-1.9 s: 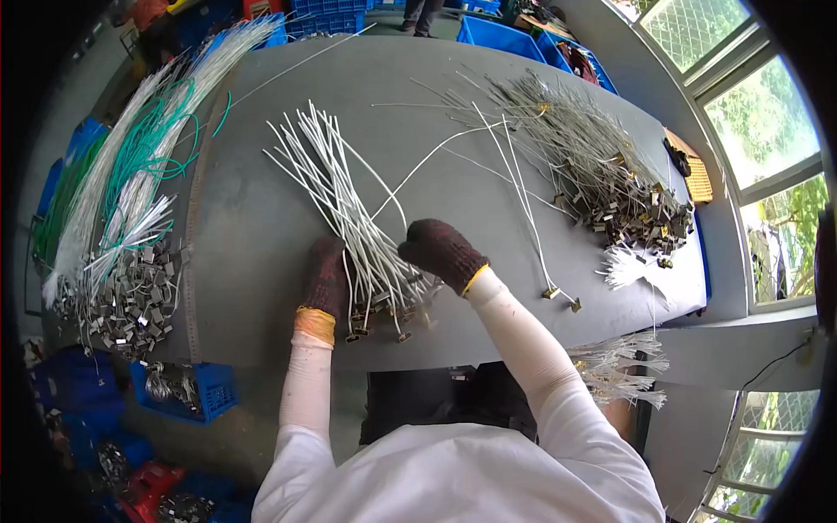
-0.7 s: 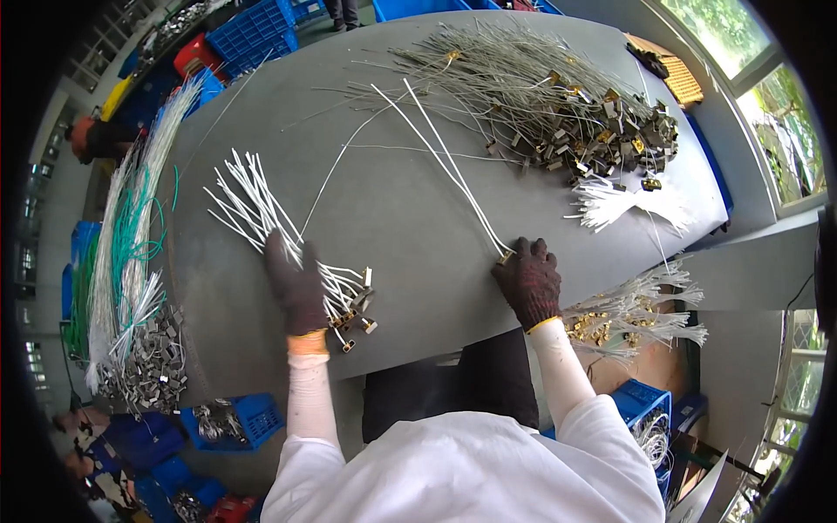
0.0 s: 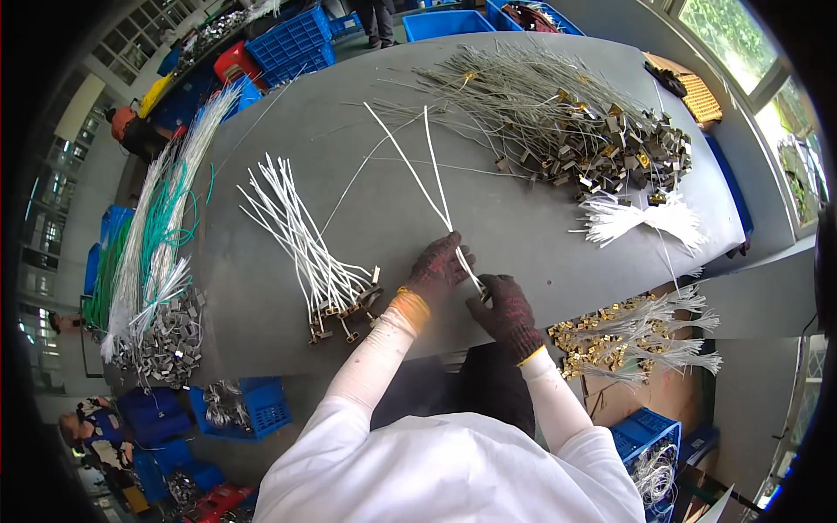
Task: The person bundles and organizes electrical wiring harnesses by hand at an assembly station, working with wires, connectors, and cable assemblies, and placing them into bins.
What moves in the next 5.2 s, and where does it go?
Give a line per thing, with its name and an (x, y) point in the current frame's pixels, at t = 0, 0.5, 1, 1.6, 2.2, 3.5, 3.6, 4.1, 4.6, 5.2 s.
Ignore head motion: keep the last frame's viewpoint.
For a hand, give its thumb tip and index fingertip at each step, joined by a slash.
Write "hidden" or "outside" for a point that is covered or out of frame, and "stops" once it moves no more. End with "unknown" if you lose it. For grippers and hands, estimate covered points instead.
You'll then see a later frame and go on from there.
bundle of white cables with gold connectors: (303, 248) (303, 248) (303, 248) (294, 246) (319, 244) (334, 211) (323, 189) (287, 196) (290, 213) (286, 217)
pair of white cables with metal connectors: (441, 209) (409, 226) (371, 238) stops
left hand: (453, 241)/(460, 239) (417, 259)/(405, 241) (346, 290)/(345, 282) (294, 253)/(274, 245) (291, 258)/(298, 254) (350, 256)/(330, 204) (337, 227)/(320, 170) (311, 227)/(277, 176) (250, 229)/(264, 201) (267, 228)/(268, 193)
right hand: (474, 302)/(483, 280) (466, 296)/(476, 281) (456, 309)/(463, 282) (515, 344)/(517, 318) (314, 280)/(318, 271) (238, 320)/(237, 222) (220, 302)/(212, 212) (123, 276)/(112, 185) (427, 314)/(421, 298) (383, 350)/(380, 338)

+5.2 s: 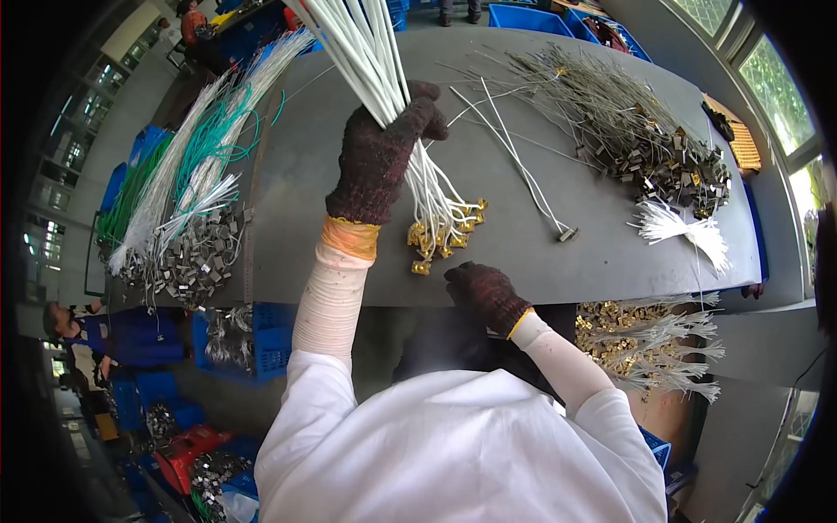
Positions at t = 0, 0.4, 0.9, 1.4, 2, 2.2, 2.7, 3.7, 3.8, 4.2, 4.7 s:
bundle of white cables with gold connectors: (403, 133) (420, 142) (412, 143) (400, 153) (399, 154) (399, 152) (407, 147) (413, 151) (411, 151) (423, 157) (437, 147)
left hand: (435, 116)/(431, 92) (456, 137)/(454, 109) (448, 148)/(440, 112) (434, 154)/(427, 120) (428, 150)/(425, 122) (423, 143)/(424, 123) (443, 145)/(440, 111) (442, 146)/(431, 108) (439, 145)/(427, 110) (451, 150)/(439, 122) (473, 138)/(466, 112)
right hand: (454, 290)/(451, 279) (440, 295)/(433, 282) (444, 246)/(446, 239) (439, 257)/(442, 255) (440, 257)/(437, 253) (449, 258)/(449, 249) (475, 238)/(472, 232) (474, 272)/(467, 255) (470, 270)/(464, 252) (467, 276)/(464, 268) (471, 166)/(498, 115)

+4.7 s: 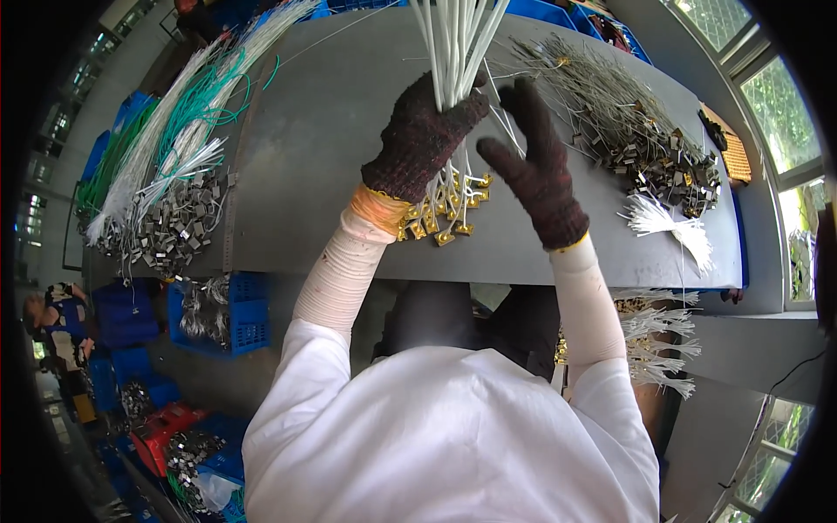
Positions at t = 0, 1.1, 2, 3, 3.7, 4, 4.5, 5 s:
bundle of white cables with gold connectors: (450, 111) (434, 89) (443, 97) (450, 98) (446, 130) (444, 131) (440, 112) (432, 100)
left hand: (489, 106)/(483, 80) (421, 186)/(419, 181) (422, 192)/(421, 180) (424, 164)/(432, 128) (478, 142)/(480, 111) (478, 142)/(472, 95) (473, 116)/(471, 79) (469, 97)/(475, 77)
right hand: (481, 135)/(513, 88) (397, 82)/(395, 45) (406, 91)/(407, 63) (413, 96)/(410, 72) (487, 159)/(497, 125) (467, 256)/(463, 238) (496, 199)/(496, 191) (465, 185)/(467, 186)

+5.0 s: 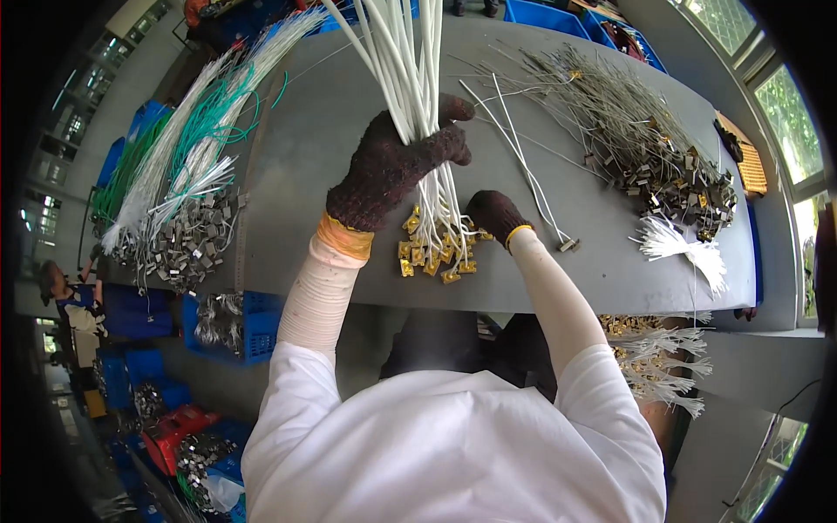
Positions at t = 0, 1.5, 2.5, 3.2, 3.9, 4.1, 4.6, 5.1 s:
bundle of white cables with gold connectors: (422, 144) (440, 204) (478, 412) (453, 233) (450, 146) (460, 155) (460, 166) (464, 168)
left hand: (460, 142)/(469, 114) (479, 218)/(483, 146) (490, 395)/(533, 378) (487, 268)/(488, 225) (511, 150)/(511, 126) (518, 168)/(521, 141) (494, 157)/(498, 149) (493, 156)/(500, 151)
right hand: (472, 210)/(475, 210) (423, 207)/(407, 124) (475, 448)/(443, 428) (473, 321)/(493, 206) (451, 211)/(456, 193) (457, 222)/(467, 190) (667, 268)/(675, 262) (682, 248)/(684, 248)

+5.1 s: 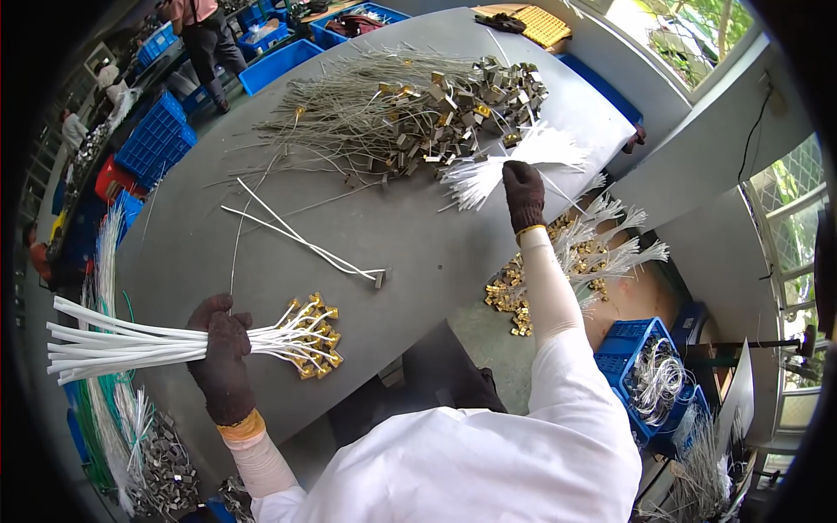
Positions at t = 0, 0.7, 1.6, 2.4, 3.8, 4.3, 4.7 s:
bundle of white cables with gold connectors: (209, 344) (200, 344) (216, 332) (226, 314) (207, 319) (220, 334) (213, 327)
white tie strip: hidden (511, 142) hidden hidden hidden hidden (235, 306)
left hand: (219, 316)/(225, 299) (234, 330)/(231, 296) (232, 310)/(238, 294) (244, 304)/(229, 279) (225, 324)/(229, 324) (234, 331)/(236, 320) (232, 333)/(216, 323)
right hand: (503, 167)/(505, 165) (501, 132)/(503, 130) (334, 32)/(310, 24) (202, 263)/(206, 270) (237, 409)/(226, 407) (244, 318)/(222, 301) (243, 299)/(243, 294)

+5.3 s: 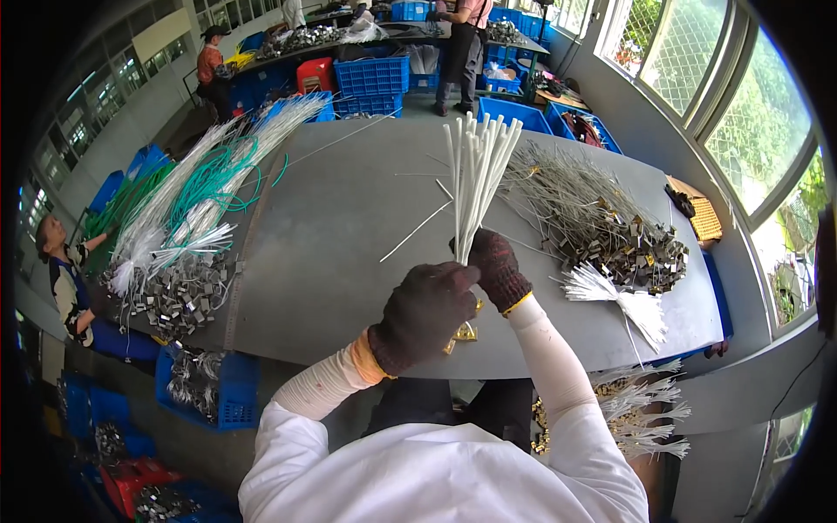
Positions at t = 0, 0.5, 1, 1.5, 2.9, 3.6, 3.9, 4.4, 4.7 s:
white tie strip: (463, 265) (469, 283) (460, 261) (463, 284) (468, 275) (459, 265) (456, 264) (435, 260) (420, 257)
left hand: (474, 302)/(475, 288) (461, 285)/(466, 267) (460, 282)/(464, 272) (456, 281)/(458, 270) (444, 287)/(451, 277) (448, 293)/(448, 277) (448, 283)/(447, 270) (451, 287)/(448, 277) (441, 265)/(442, 260)
right hand: (452, 257)/(456, 247) (478, 298)/(475, 286) (472, 279)/(464, 262) (463, 308)/(461, 299) (490, 276)/(484, 263) (464, 233)/(461, 234) (483, 269)/(484, 261) (462, 285)/(440, 259) (460, 284)/(446, 270)

